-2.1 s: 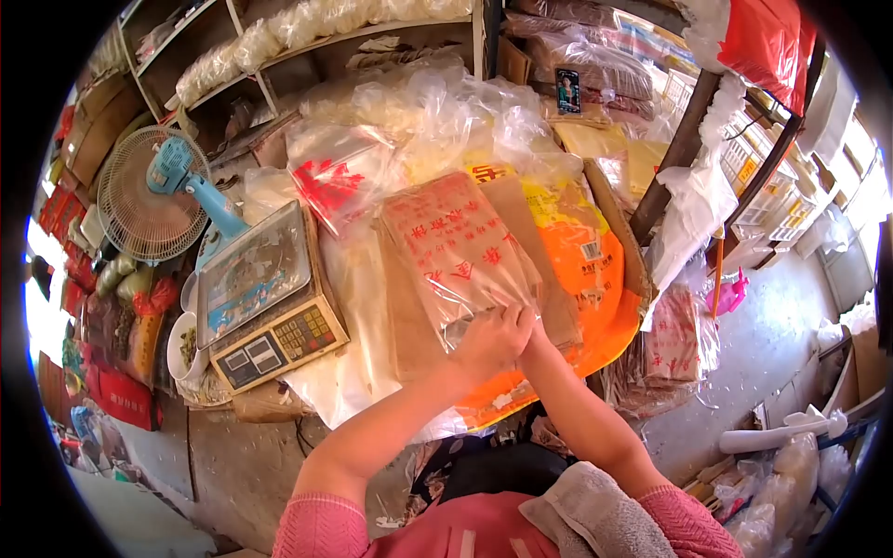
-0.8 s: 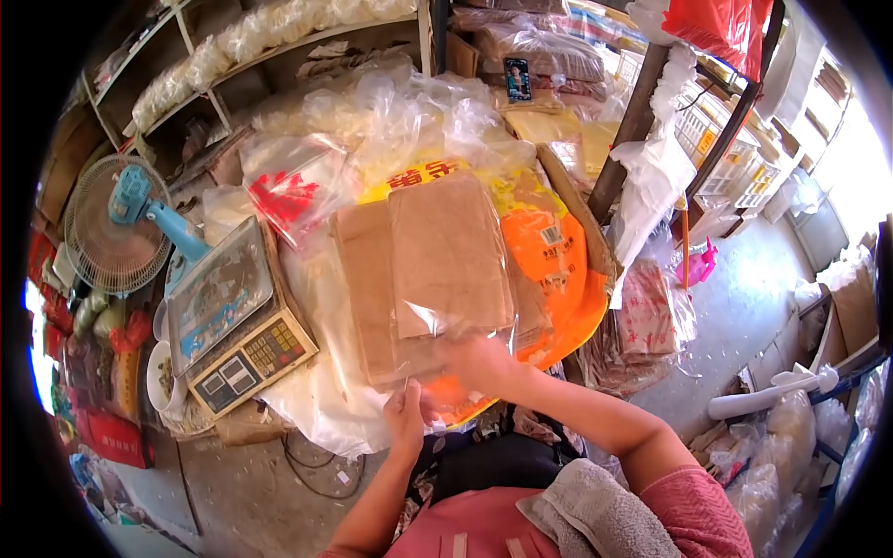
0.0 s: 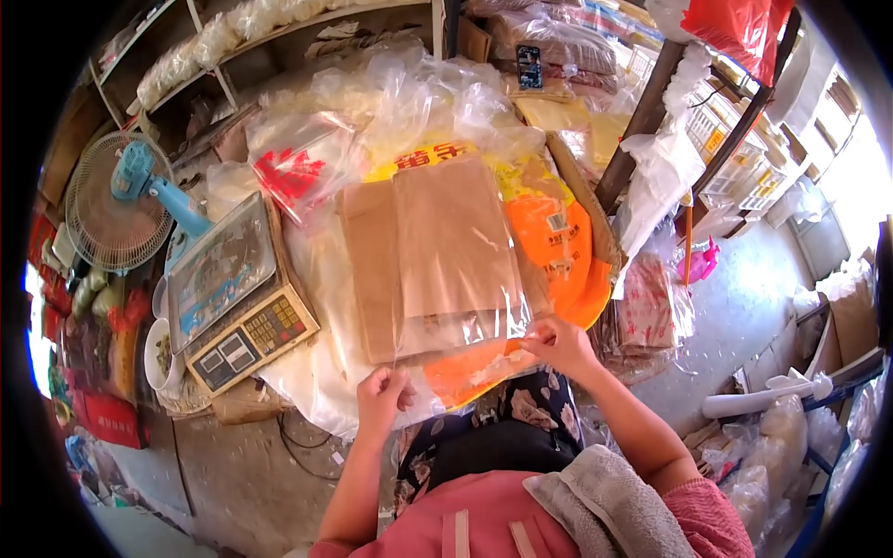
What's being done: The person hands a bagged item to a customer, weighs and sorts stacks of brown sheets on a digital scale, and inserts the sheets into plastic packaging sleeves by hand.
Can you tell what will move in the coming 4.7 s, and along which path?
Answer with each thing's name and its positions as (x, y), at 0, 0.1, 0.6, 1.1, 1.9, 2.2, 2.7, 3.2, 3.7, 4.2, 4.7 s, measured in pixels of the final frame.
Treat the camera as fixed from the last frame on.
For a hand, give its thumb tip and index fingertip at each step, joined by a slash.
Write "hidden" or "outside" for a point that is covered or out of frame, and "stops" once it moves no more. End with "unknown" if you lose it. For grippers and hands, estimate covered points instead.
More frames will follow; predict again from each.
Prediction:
brown sheets packed in a red-printed clear bag: (453, 248) (455, 254) (445, 272) (449, 266) (464, 259) (461, 258) (469, 246) (478, 268) (694, 328) (664, 287) (661, 285)
left hand: (403, 369)/(406, 383) (408, 378)/(410, 391) (400, 377)/(416, 389) (406, 370)/(420, 384) (423, 353)/(447, 335) (404, 321)/(408, 331) (403, 310)/(404, 322) (404, 335)/(413, 334) (596, 380)/(595, 362) (554, 386)/(557, 381) (553, 382)/(555, 381)
right hand: (528, 338)/(536, 337) (538, 347)/(541, 345) (450, 386)/(455, 378) (415, 393)/(427, 386) (547, 327)/(520, 314) (543, 300)/(539, 307) (457, 346)/(443, 325) (503, 283)/(511, 265) (717, 381)/(719, 355) (683, 305)/(686, 294) (628, 304)/(629, 299)

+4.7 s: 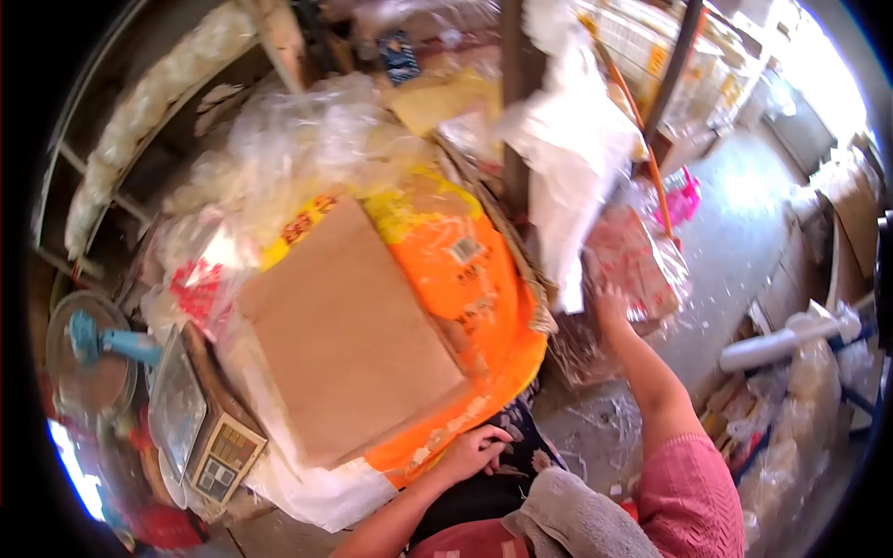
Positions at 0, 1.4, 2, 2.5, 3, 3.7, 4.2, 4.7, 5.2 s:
brown sheets packed in a red-printed clear bag: (635, 262) (618, 298) stops
thick stack of brown sheets: (349, 329) (325, 347) (243, 285) (174, 382) (160, 429) (158, 438) stops
left hand: (504, 446)/(509, 441) (355, 488)/(350, 477) (322, 382)/(302, 365) (167, 409)/(167, 384) (182, 485)/(185, 481) (247, 495)/(246, 482) (251, 496)/(251, 484) (271, 494)/(274, 483) (256, 481)/(259, 468)
right hand: (599, 296)/(600, 288) (325, 432)/(319, 416) (207, 325)/(208, 294) (133, 453)/(111, 443) (194, 391)/(181, 395) unknown

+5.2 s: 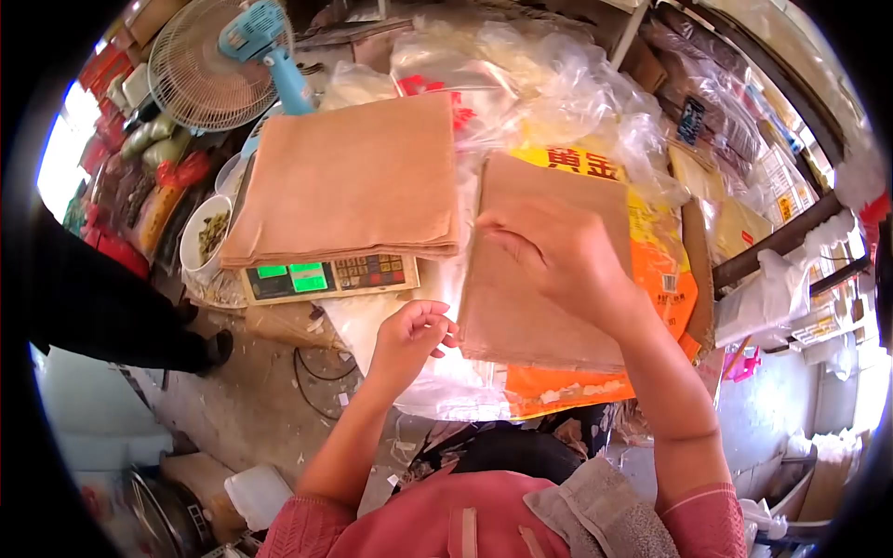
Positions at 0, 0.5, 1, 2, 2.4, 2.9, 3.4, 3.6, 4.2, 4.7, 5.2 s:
thin brown sheet: hidden hidden (326, 176) (277, 152) outside (675, 179) (552, 233) (551, 255) (541, 266) stops
thin brown sheet: hidden hidden hidden hidden (341, 179) (341, 179) (341, 179) (341, 179) (342, 172) (320, 144) (508, 37)
left hand: (443, 324)/(447, 312) (420, 326)/(423, 313) (407, 303)/(407, 275) (353, 193)/(351, 190) (350, 194)/(346, 174) (439, 330)/(448, 312) (388, 314)/(398, 301) (386, 244)/(377, 218) (368, 221)/(363, 221) (389, 217)/(368, 177) (376, 215)/(366, 185)
right hand: (505, 249)/(496, 219) (458, 239)/(439, 215) (436, 216)/(429, 211) (374, 106)/(360, 107) outside (742, 50)/(742, 36) (540, 273)/(534, 272) (489, 310)/(498, 310) (443, 194)/(417, 165) (383, 85)/(372, 78) outside

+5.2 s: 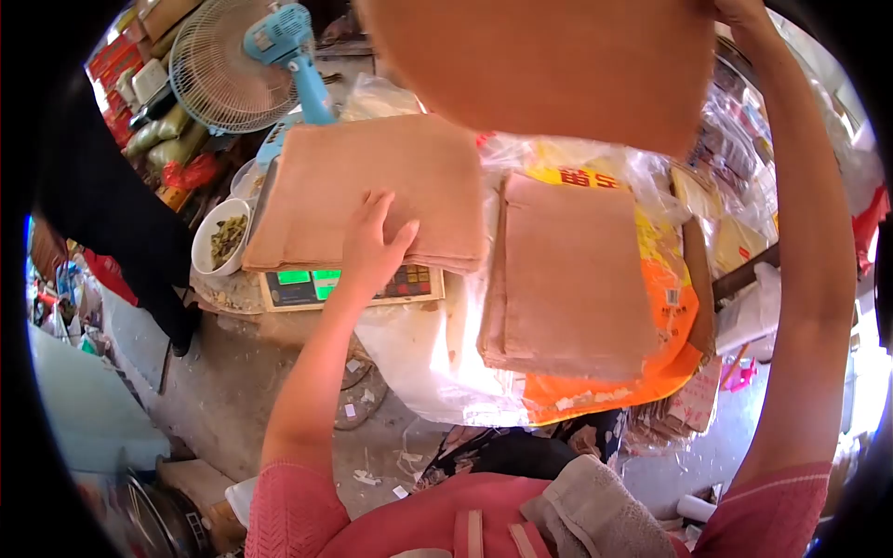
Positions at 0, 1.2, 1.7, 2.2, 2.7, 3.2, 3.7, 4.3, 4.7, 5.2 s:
thick stack of brown sheets: (371, 193) (371, 193) (423, 192) (565, 283) (620, 298) (648, 309) (625, 302) (614, 300) (605, 296) (540, 317)
thin brown sheet: (544, 67) (570, 268) (595, 203) stops
small bundle of brown sheets: hidden hidden hidden hidden hidden (623, 291) (622, 286) (621, 285) (617, 285) (606, 280)
left hand: (415, 226)/(405, 197) (527, 303)/(498, 279) (424, 254)/(432, 252) (460, 354)/(463, 321) (533, 334)/(521, 306) (588, 333)/(569, 294) (561, 328)/(557, 296) (586, 325)/(566, 299) (557, 330)/(553, 299) (519, 328)/(508, 302)
right hand: outside (635, 305)/(653, 292) (600, 305)/(614, 283) (554, 267)/(543, 247) (660, 298)/(660, 279) (580, 345)/(591, 278) (596, 325)/(584, 295) (576, 338)/(567, 301) (586, 322)/(572, 313) (597, 290)/(589, 298)

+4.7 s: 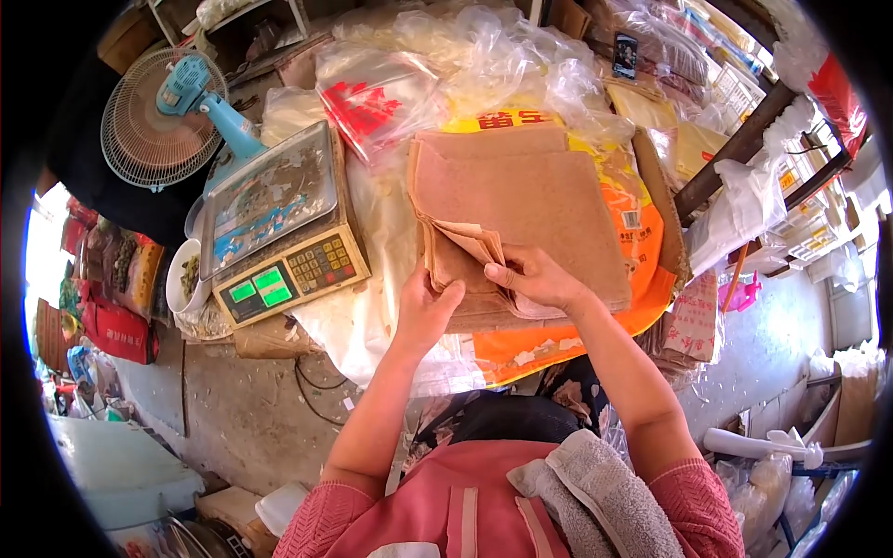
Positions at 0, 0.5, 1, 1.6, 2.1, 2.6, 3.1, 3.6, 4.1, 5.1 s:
thick stack of brown sheets: (513, 234) (461, 273) (444, 239) stops
small bundle of brown sheets: (522, 219) (515, 217) (528, 214) (610, 82) (604, 92) (517, 231) (525, 185) (567, 186) (536, 222) (538, 234)
left hand: (461, 283)/(453, 251) (431, 289)/(418, 265) (439, 282)/(426, 244) (501, 276)/(487, 237) (467, 238)/(461, 220) (441, 254)/(434, 230) (477, 222)/(465, 191) (555, 275)/(545, 207) (514, 249)/(509, 240) (357, 102)/(356, 101)
right hand: (486, 268)/(482, 262) (505, 230)/(505, 241) (516, 225)/(510, 225) (671, 31)/(667, 36) (638, 147)/(636, 97) (559, 258)/(585, 219) (585, 215)/(585, 184) (591, 211)/(597, 182) (568, 210)/(570, 187) (568, 214)/(569, 199)

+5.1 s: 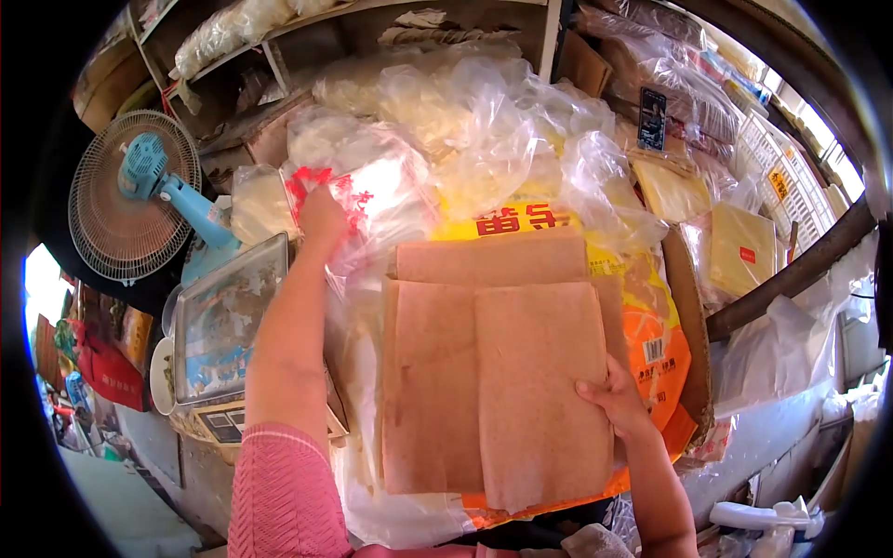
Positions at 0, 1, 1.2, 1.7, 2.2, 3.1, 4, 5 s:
small bundle of brown sheets: (541, 391) outside outside outside outside (584, 464) (624, 513) outside
clear plastic sleeve with red print: (363, 202) (510, 543) outside (557, 529) (553, 545) (533, 426) (530, 550) (515, 525)
left hand: (328, 199)/(327, 195) (267, 333)/(289, 373) (291, 398)/(342, 433) (503, 413)/(532, 392) (546, 489)/(555, 463) (490, 426)/(485, 394) (457, 426)/(463, 400) (561, 420)/(555, 410)
right hand: (579, 385)/(583, 351) (567, 494)/(662, 493) (536, 501)/(543, 471) (601, 461)/(592, 468) (597, 473)/(589, 487) (593, 410)/(614, 402) (628, 441)/(622, 411) (601, 544)/(608, 493)

